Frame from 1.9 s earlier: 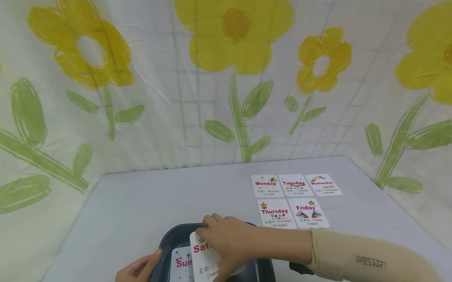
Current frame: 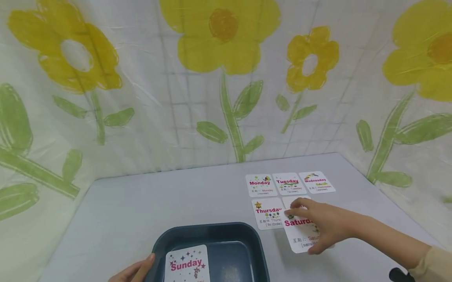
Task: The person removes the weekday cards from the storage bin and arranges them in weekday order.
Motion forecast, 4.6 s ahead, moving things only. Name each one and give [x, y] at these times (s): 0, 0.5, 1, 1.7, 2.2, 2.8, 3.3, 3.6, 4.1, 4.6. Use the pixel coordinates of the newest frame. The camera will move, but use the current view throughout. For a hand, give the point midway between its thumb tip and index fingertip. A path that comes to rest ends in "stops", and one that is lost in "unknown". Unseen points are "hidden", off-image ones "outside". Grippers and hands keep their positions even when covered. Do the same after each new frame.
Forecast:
Saturday flashcard: [307, 229] [320, 218] [334, 211] stops
right hand: [293, 234] [309, 222] [324, 215] [323, 215] [323, 214] [324, 212] [311, 216] [291, 219] [257, 227] [228, 236]

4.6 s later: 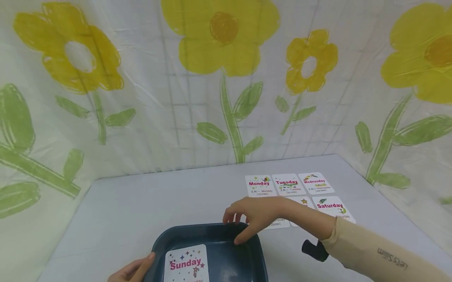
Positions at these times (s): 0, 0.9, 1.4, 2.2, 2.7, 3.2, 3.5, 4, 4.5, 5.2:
Sunday flashcard: [186, 269] [186, 269] [186, 269] [185, 272] [184, 274] [184, 273] [184, 272] [184, 271] [186, 270] [207, 253]
right hand: [227, 235] [171, 261] [170, 269] [172, 272] [166, 275] [166, 274] [163, 273] [163, 277] outside [192, 262]

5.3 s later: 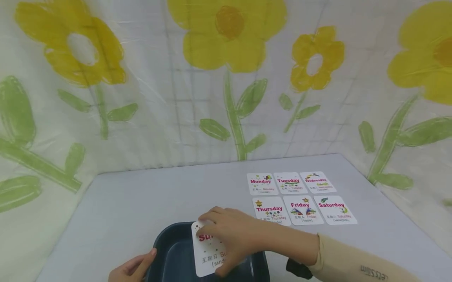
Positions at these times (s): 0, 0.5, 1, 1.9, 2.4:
Sunday flashcard: [216, 246] [276, 232] [293, 250] [287, 250] [287, 251]
right hand: [202, 256] [259, 242] [279, 257] [273, 259] [273, 259]

